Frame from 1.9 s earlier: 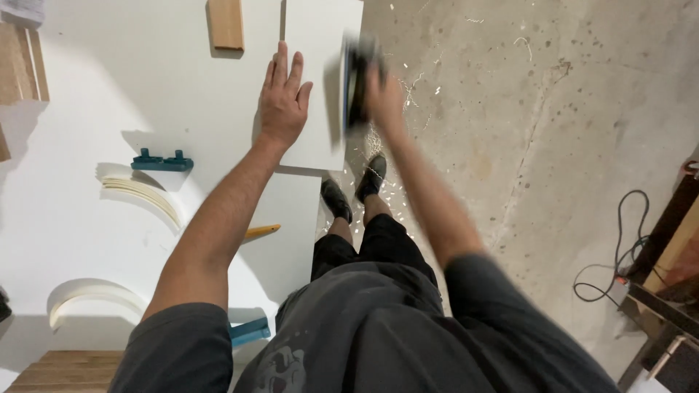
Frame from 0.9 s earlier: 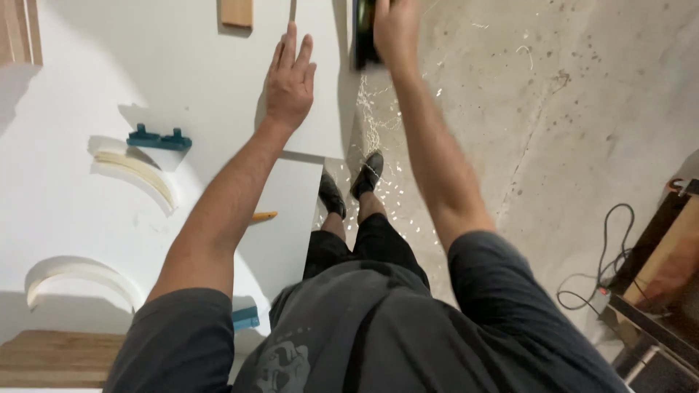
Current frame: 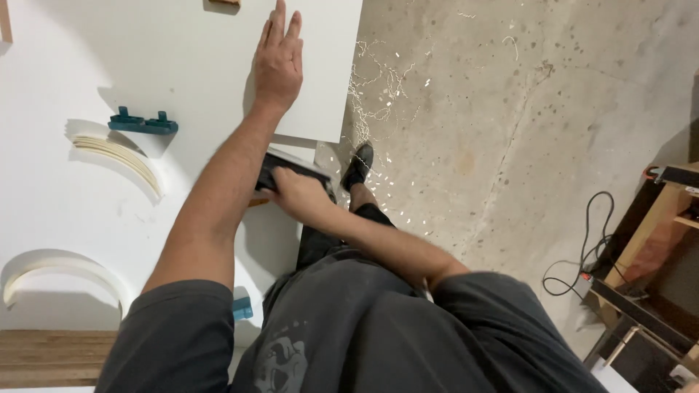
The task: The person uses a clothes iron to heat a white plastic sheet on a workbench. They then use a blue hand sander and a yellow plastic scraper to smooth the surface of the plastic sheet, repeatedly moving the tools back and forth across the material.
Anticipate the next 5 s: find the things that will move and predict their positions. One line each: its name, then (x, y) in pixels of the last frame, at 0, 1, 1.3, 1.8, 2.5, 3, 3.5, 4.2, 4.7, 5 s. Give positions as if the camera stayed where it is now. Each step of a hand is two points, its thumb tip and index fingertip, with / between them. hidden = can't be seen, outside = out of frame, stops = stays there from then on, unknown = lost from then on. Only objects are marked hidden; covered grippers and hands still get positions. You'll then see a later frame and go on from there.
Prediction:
black hand sander: (293, 177) (290, 171) (290, 171) (290, 171) (290, 171) (290, 171) (322, 180) (351, 29) (340, 94) (353, 4)
yellow plastic scraper: (258, 202) (336, 170) (335, 169) (357, 68) (408, 25) (247, 221) (257, 217) stops
right hand: (264, 192)/(281, 184) (334, 168)/(334, 181) (333, 164)/(331, 174) (351, 70)/(349, 78) (402, 22)/(393, 19) (247, 226)/(251, 213) (336, 193)/(332, 181) (368, 11)/(357, 28) (351, 85)/(344, 98) outside

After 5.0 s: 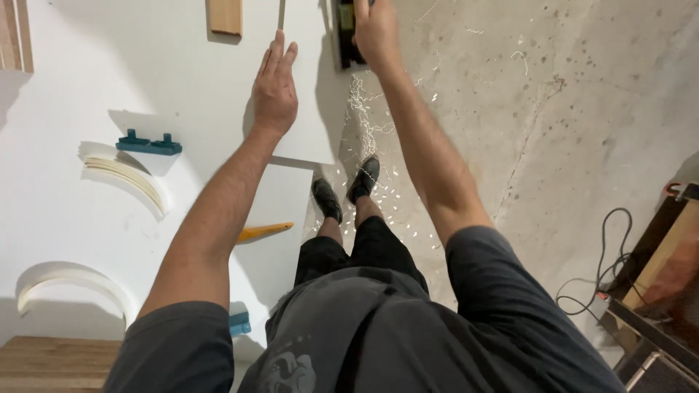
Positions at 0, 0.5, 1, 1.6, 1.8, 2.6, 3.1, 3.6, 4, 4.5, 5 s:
white rectangular panel: (312, 71) (312, 71) (312, 71) (312, 71) (312, 71) (310, 68) (351, 138) (350, 176) (286, 140) (343, 137) (312, 84)
black hand sander: (348, 28) (355, 80) (334, 140) (338, 90) (340, 73) (276, 212) stops
left hand: (286, 69)/(293, 43) (286, 68)/(293, 41) (280, 64)/(289, 37) (282, 67)/(291, 43) (283, 69)/(294, 44) (293, 68)/(280, 39) (347, 158)/(320, 127) (347, 206)/(318, 165) (283, 164)/(217, 131) (294, 148)/(316, 146) (300, 78)/(278, 58)
right hand: outside/(363, 17) (377, 72)/(366, 82) (348, 136)/(347, 129) (346, 74)/(347, 87) (346, 58)/(347, 53) (329, 148)/(330, 142) (386, 179)/(387, 178) (444, 75)/(402, 81) (360, 218)/(334, 210) (373, 162)/(382, 146) (323, 88)/(333, 77)

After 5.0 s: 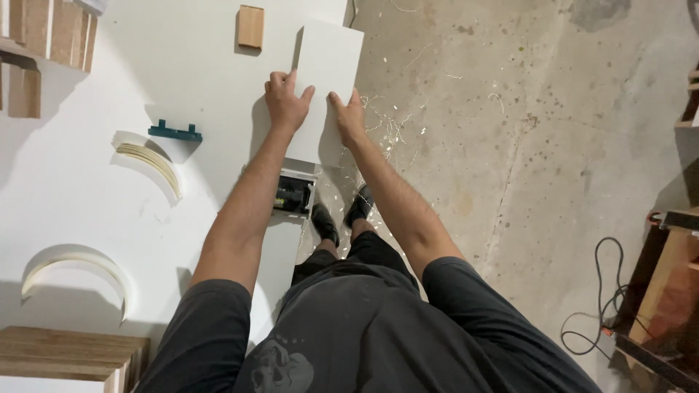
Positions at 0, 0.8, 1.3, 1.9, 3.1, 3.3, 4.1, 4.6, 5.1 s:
black hand sander: (289, 193) (289, 193) (289, 193) (289, 193) (289, 193) (289, 193) (296, 192) (339, 169) (338, 156)
small teal edge trimmer: (176, 132) (167, 134) (339, 104) (342, 176) (404, 24) (398, 88) (251, 238) stops
left hand: (312, 88)/(295, 71) (314, 89)/(305, 62) (313, 87)/(305, 60) stops
right hand: (332, 92)/(340, 86) (192, 163)/(182, 157) (334, 110)/(341, 80) (343, 169)/(344, 157) (419, 14)/(419, 19) (397, 89)/(399, 84) (276, 207)/(268, 189) (349, 162)/(349, 154) (350, 137)/(348, 136)

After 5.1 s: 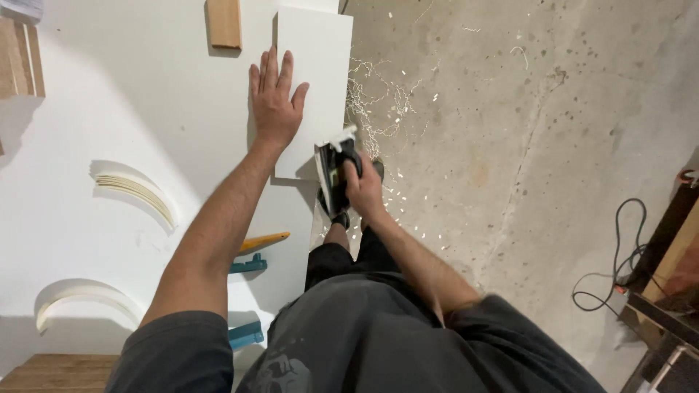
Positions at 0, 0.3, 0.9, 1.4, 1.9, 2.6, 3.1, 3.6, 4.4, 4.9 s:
black hand sander: (337, 171) (344, 73) (336, 157) (346, 65) (341, 66) (295, 205) stops
yellow plastic scraper: (261, 241) (261, 241) (261, 241) (261, 241) (261, 241) (261, 241) (299, 228) (339, 214) (345, 135) (351, 54)
right hand: (350, 150)/(348, 144) (359, 68)/(355, 67) (344, 124)/(337, 133) (355, 48)/(350, 55) (357, 37)/(357, 47) (248, 265)/(245, 253) (250, 257)/(254, 248) (341, 217)/(331, 218) (345, 138)/(335, 146) (354, 58)/(346, 68)

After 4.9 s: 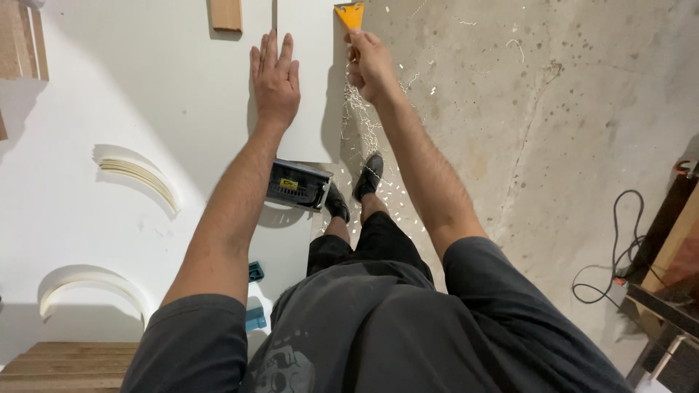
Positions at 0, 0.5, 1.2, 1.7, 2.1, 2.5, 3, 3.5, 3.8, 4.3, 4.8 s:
black hand sander: (298, 184) (298, 184) (297, 181) (337, 162) (349, 31) (345, 24) (340, 29) (338, 74) (354, 25) (349, 37) (338, 58)
yellow plastic scraper: (352, 26) (353, 145) (273, 227) stops
left hand: (295, 61)/(289, 35) (295, 60)/(288, 33) (294, 55)/(287, 29) (293, 57)/(287, 30) (294, 59)/(289, 31) (289, 57)/(289, 32) (279, 59)/(284, 34) stops
right hand: (355, 31)/(347, 41) (353, 158)/(352, 149) (278, 197)/(273, 175) (349, 159)/(347, 156) (366, 13)/(363, 17) (350, 8)/(352, 28) (344, 13)/(345, 31) (344, 61)/(344, 75) outside/(366, 7) (361, 4)/(371, 17) (345, 33)/(343, 44)

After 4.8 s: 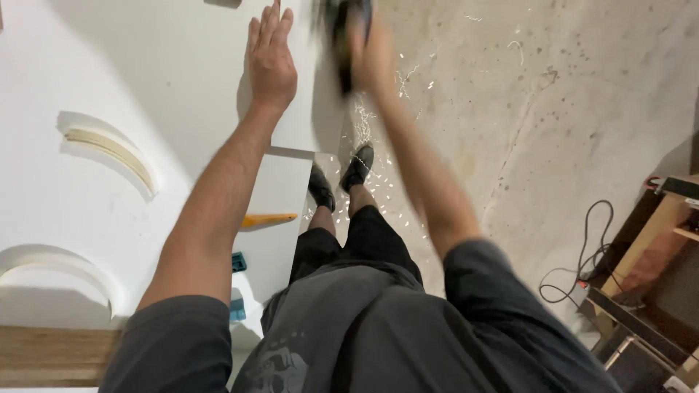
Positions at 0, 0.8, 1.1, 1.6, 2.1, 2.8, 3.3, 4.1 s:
white rectangular panel: (311, 57) (311, 57) (311, 57) (311, 57) (317, 64) (286, 57) (298, 49) (287, 11)
black hand sander: (346, 42) (312, 165) (301, 202) (255, 184) (255, 184) (255, 184) (252, 172) outside
left hand: (279, 37)/(288, 11) (278, 33)/(288, 5) (280, 29)/(286, 2) (296, 25)/outside (328, 94)/(308, 69) (265, 143)/(251, 135) (251, 184)/(251, 196) outside

